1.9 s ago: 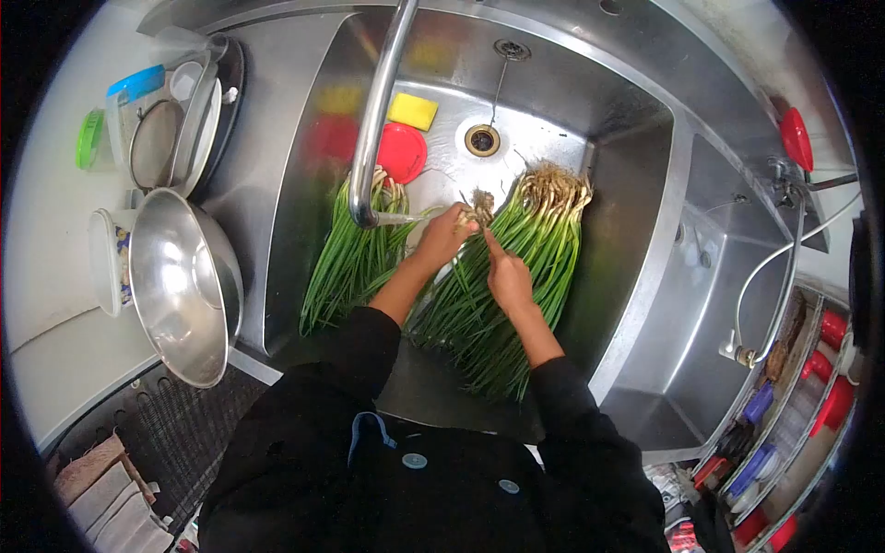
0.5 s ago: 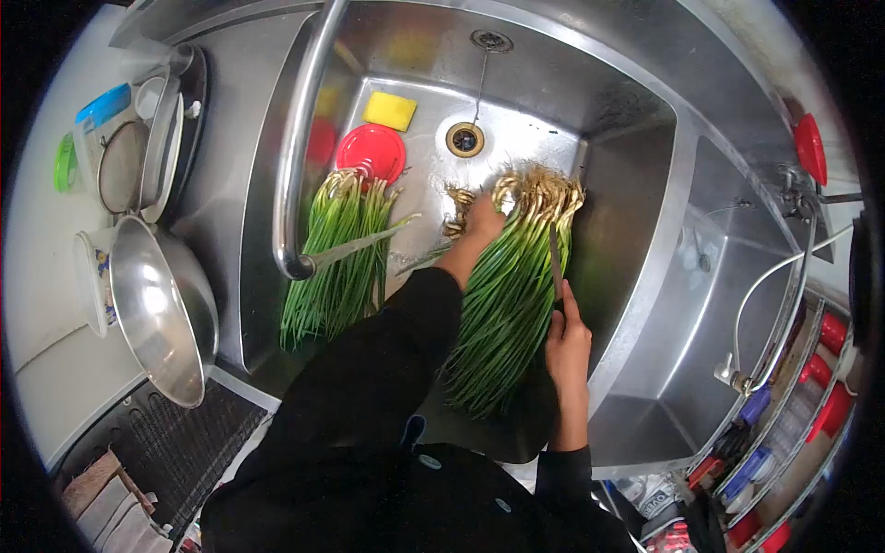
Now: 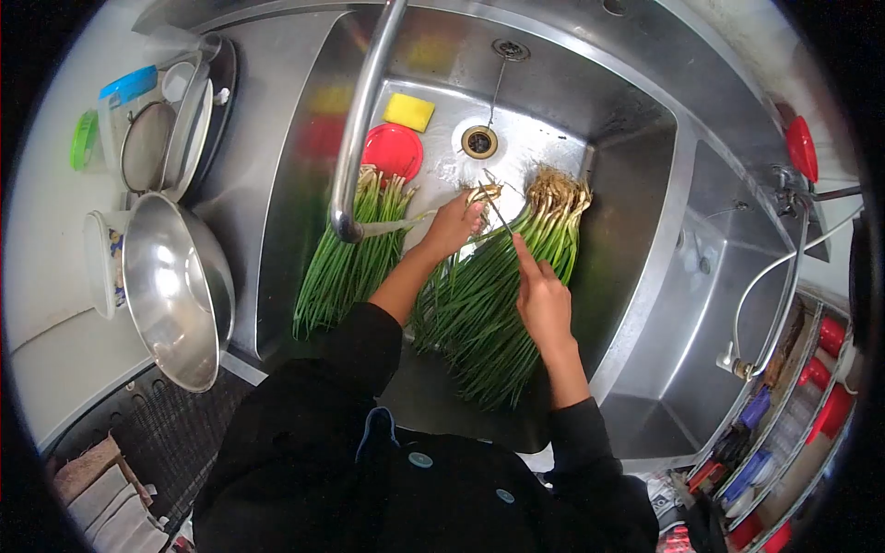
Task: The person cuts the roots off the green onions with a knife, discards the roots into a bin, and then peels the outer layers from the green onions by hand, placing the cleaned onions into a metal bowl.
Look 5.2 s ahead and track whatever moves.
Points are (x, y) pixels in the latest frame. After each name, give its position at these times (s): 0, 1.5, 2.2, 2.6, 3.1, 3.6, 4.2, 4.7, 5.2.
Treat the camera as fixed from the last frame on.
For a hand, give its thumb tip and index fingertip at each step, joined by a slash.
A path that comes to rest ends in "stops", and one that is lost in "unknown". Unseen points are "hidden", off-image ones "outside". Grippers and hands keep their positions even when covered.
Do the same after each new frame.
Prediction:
black-handled knife: (507, 228) (559, 258) (552, 249) (537, 224) (502, 252) (513, 251) (527, 255) (582, 251) (533, 256)
handful of green onions: hidden hidden (485, 269) (475, 291) (428, 277) (387, 265) hidden hidden hidden
handful of green onions: hidden hidden hidden hidden hidden hidden hidden (512, 251) (463, 278)
left hand: (481, 201)/(481, 197) (457, 267)/(458, 262) (515, 220)/(506, 216) (513, 244)/(508, 232) (476, 228)/(462, 229) (395, 186)/(398, 193) (415, 214)/(415, 207) (569, 228)/(553, 218) (504, 216)/(498, 216)
right hand: (528, 274)/(522, 234) (547, 287)/(560, 272) (548, 280)/(560, 265) (523, 253)/(528, 250) (522, 288)/(519, 260) (520, 283)/(524, 261) (529, 289)/(535, 267) (579, 289)/(585, 271) (544, 290)/(546, 264)

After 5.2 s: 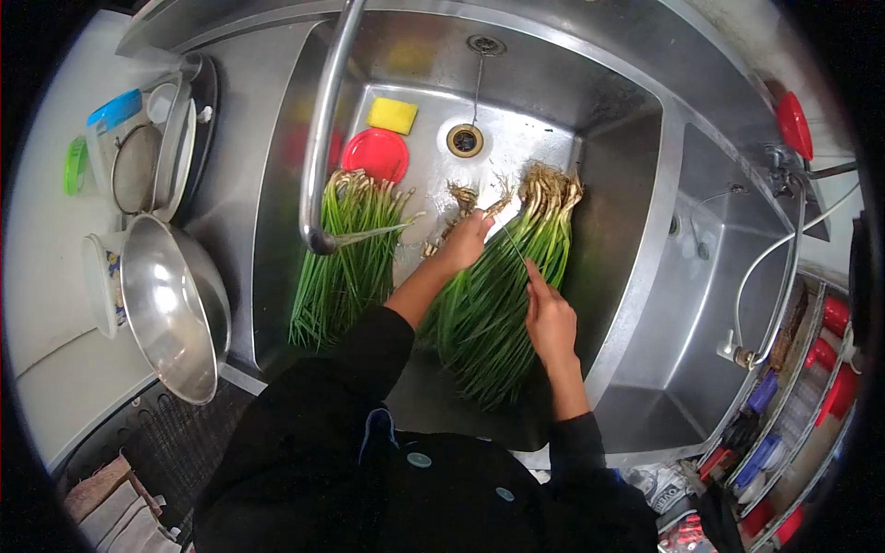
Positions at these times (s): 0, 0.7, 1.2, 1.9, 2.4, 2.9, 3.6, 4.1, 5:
black-handled knife: (520, 253) (491, 243) (572, 250) (538, 241) (526, 241) (513, 244) (535, 256) (528, 242) (517, 245)
handful of green onions: (454, 279) (338, 271) hidden hidden hidden hidden hidden hidden hidden
handful of green onions: hidden hidden (498, 269) (482, 274) (449, 282) (339, 287) hidden hidden hidden
handful of green onions: hidden hidden hidden hidden hidden (469, 256) (481, 252) (458, 277) (353, 295)
left hand: (491, 214)/(485, 214) (349, 192)/(340, 177) (528, 210)/(529, 206) (520, 212)/(507, 202) (496, 227)/(484, 220) (341, 195)/(348, 198) (500, 198)/(490, 194) (502, 228)/(494, 229) (355, 214)/(359, 214)
right hand: (534, 287)/(533, 260) (504, 277)/(504, 254) (569, 279)/(579, 258) (551, 284)/(555, 255) (554, 281)/(549, 254) (526, 275)/(527, 255) (541, 288)/(544, 268) (547, 275)/(545, 251) (525, 277)/(529, 256)

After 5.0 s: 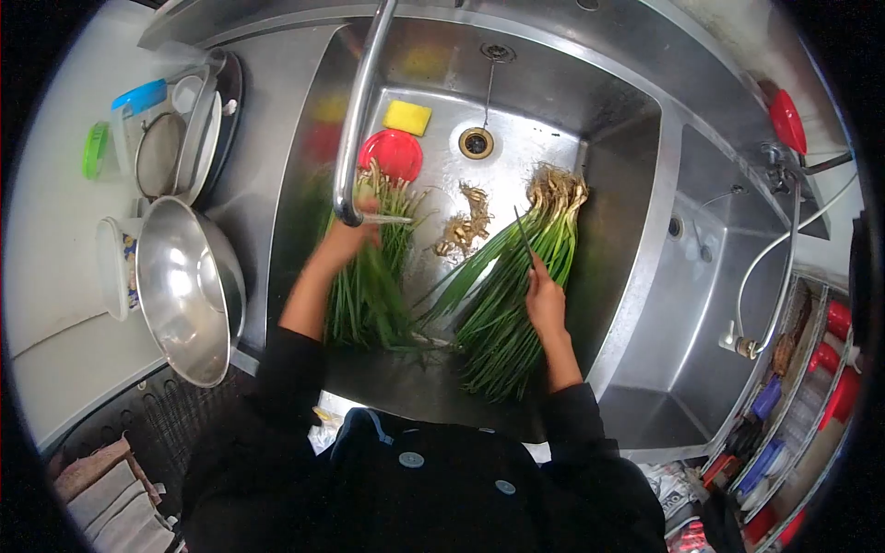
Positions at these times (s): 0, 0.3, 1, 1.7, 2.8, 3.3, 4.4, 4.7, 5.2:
black-handled knife: (526, 239) (514, 246) (537, 249) (552, 240) (476, 235) (474, 247) (415, 226) (434, 235) (580, 243)
handful of green onions: (371, 276) (314, 256) hidden hidden hidden hidden hidden hidden hidden
handful of green onions: hidden hidden hidden (479, 261) (421, 281) (453, 289) (359, 267) hidden hidden
left hand: (373, 204)/(378, 205) (341, 144)/(322, 142) (442, 195)/(448, 198) (515, 199)/(512, 203) (450, 217)/(447, 223) (475, 229)/(473, 236) (363, 214)/(347, 188) (392, 197)/(402, 194) (549, 200)/(532, 207)
right hand: (533, 270)/(536, 249) (524, 277)/(527, 257) (544, 283)/(548, 264) (563, 276)/(565, 258) (492, 265)/(492, 248) (484, 267)/(485, 251) (418, 236)/(417, 230) (433, 244)/(437, 226) (575, 269)/(584, 265)

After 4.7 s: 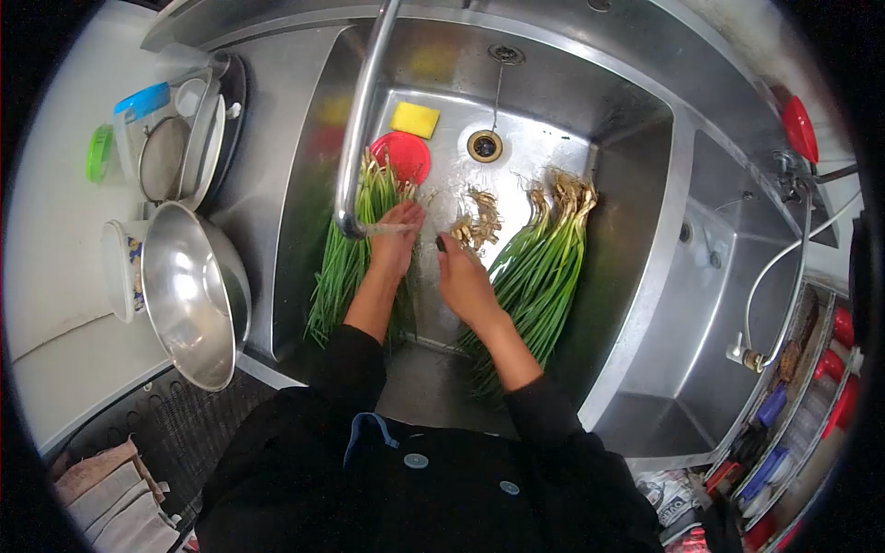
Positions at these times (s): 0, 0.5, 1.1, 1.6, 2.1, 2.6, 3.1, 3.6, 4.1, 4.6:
black-handled knife: (441, 243) (589, 251) (514, 251) (494, 236) (467, 222) (422, 238) (467, 220) (578, 246) (506, 242) (579, 221)
handful of green onions: hidden (532, 259) (424, 271) (404, 261) (401, 292) (361, 271) hidden hidden hidden hidden
handful of green onions: hidden hidden hidden hidden hidden hidden hidden (519, 267) (434, 268) (371, 262)
left hand: (398, 202)/(409, 199) (558, 205)/(541, 211) (494, 240)/(477, 242) (480, 239)/(476, 235) (463, 249)/(453, 264) (365, 231)/(352, 206) (447, 192)/(453, 194) (552, 212)/(552, 214) (482, 222)/(484, 216) (380, 214)/(356, 189)
right hand: (440, 252)/(444, 234) (583, 278)/(592, 274) (543, 293)/(539, 267) (513, 271)/(511, 248) (470, 259)/(476, 254) (422, 240)/(416, 236) (485, 260)/(486, 234) (587, 283)/(595, 262) (520, 289)/(519, 253) (576, 246)/(592, 240)

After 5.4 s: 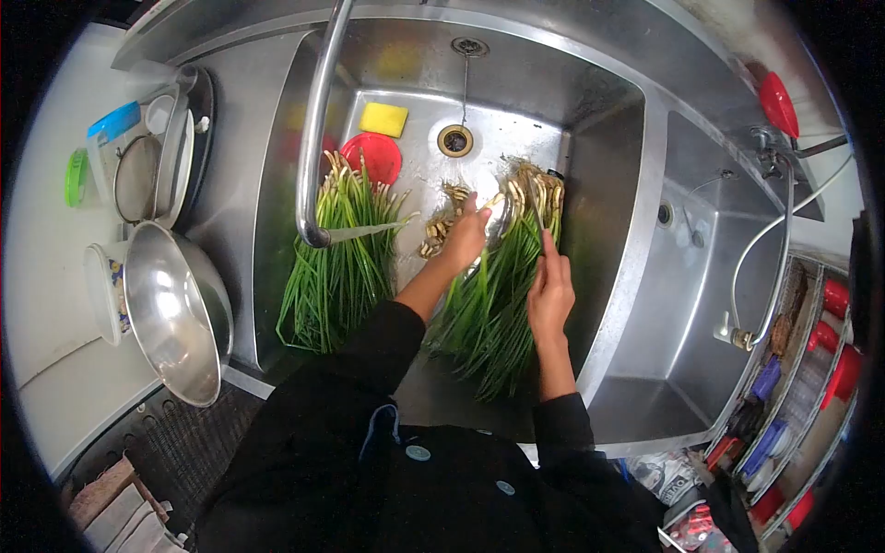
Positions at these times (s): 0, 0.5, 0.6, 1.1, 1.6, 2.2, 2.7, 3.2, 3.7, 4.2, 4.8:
black-handled knife: (538, 218) (457, 224) (466, 225) (424, 240) (511, 210) (506, 232) (452, 225) (533, 216) (540, 204) (517, 229) (497, 231)
handful of green onions: (460, 290) (416, 296) (400, 301) (331, 306) (346, 274) hidden hidden hidden hidden hidden hidden
handful of green onions: hidden hidden hidden hidden hidden (445, 288) (437, 299) (305, 283) hidden hidden hidden
handful of green onions: hidden hidden hidden hidden hidden hidden hidden hidden (490, 269) (473, 274) (412, 288)
left hand: (488, 206)/(483, 201) (445, 229)/(445, 221) (427, 226)/(427, 223) (373, 245)/(375, 237) (366, 223)/(346, 190) (473, 214)/(468, 211) (463, 235)/(462, 228) (324, 198)/(318, 177) (443, 245)/(455, 226) (489, 196)/(502, 196) (472, 243)/(458, 242)
right hand: (542, 260)/(551, 231) (478, 272)/(473, 235) (475, 262)/(479, 233) (429, 267)/(432, 262) (515, 232)/(525, 228) (524, 259)/(529, 236) (481, 263)/(476, 239) (520, 240)/(538, 226) (520, 229)/(528, 235) (505, 263)/(514, 260) (533, 282)/(521, 248)

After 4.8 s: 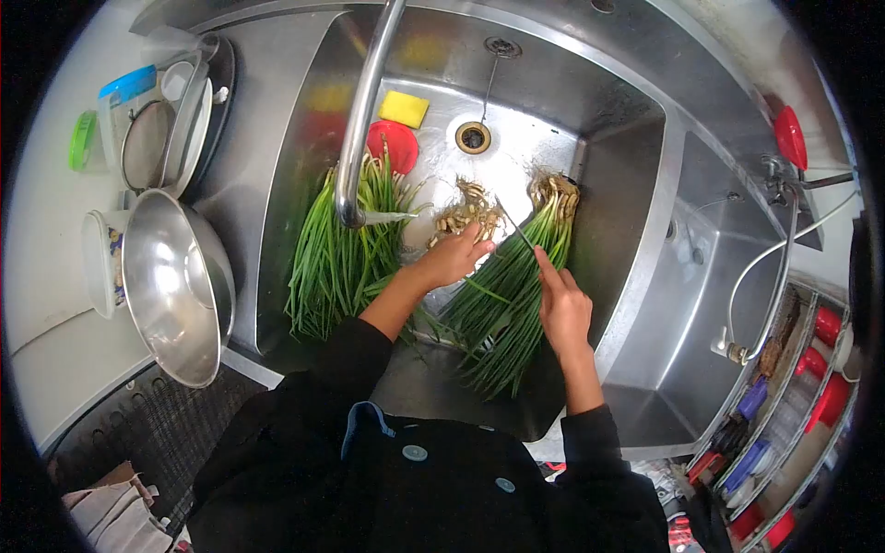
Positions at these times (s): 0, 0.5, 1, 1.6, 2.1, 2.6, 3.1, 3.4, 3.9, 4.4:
black-handled knife: (517, 229) (498, 240) (493, 226) (473, 225) (397, 204) (555, 212) (539, 209) (497, 232) (474, 219) (551, 210)
handful of green onions: (426, 279) (411, 265) (419, 254) (333, 273) (350, 260) hidden hidden hidden hidden hidden
handful of green onions: hidden hidden hidden hidden hidden (513, 260) (482, 275) (416, 278) (403, 264) (319, 256)
left hand: (490, 239)/(475, 237) (479, 245)/(469, 240) (487, 230)/(474, 218) (348, 182)/(344, 192) (368, 196)/(340, 171) (434, 225)/(421, 210) (518, 201)/(520, 208) (468, 211)/(457, 213) (476, 222)/(466, 220) (342, 149)/(328, 150)
right hand: (548, 283)/(540, 248) (526, 279)/(510, 242) (498, 256)/(501, 224) (465, 257)/(465, 249) (400, 203)/(393, 214) (550, 209)/(563, 206) (518, 230)/(525, 233) (526, 268)/(520, 242) (502, 257)/(490, 226) (542, 238)/(549, 236)

